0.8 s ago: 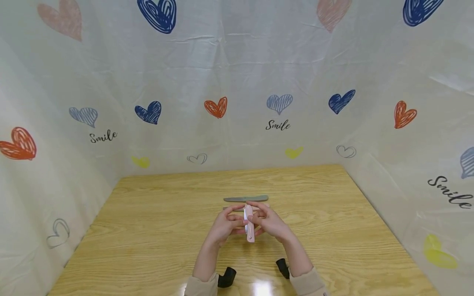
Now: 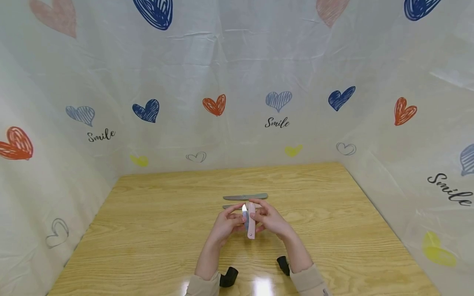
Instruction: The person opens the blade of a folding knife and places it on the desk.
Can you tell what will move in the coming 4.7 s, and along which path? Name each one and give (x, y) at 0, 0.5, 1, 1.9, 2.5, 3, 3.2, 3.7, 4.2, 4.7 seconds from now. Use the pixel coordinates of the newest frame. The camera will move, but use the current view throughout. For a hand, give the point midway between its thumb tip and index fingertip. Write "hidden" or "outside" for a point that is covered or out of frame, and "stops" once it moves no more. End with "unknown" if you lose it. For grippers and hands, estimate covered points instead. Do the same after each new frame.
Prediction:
pink-handled folding knife: (250, 221) (253, 221) (252, 217) (250, 214) (250, 210) (250, 208) (249, 207) (249, 207) (250, 205) (249, 202)
left hand: (243, 213) (241, 210) (236, 207) (232, 207) (229, 204) (226, 207) (226, 209) (225, 210) (225, 210) (222, 208)
right hand: (247, 208) (253, 207) (259, 203) (262, 203) (265, 202) stops

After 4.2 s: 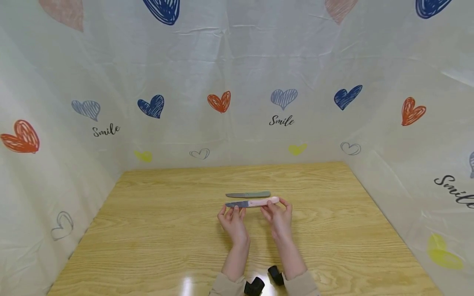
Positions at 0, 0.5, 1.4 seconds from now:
right hand: (272, 201) (271, 202) (272, 213)

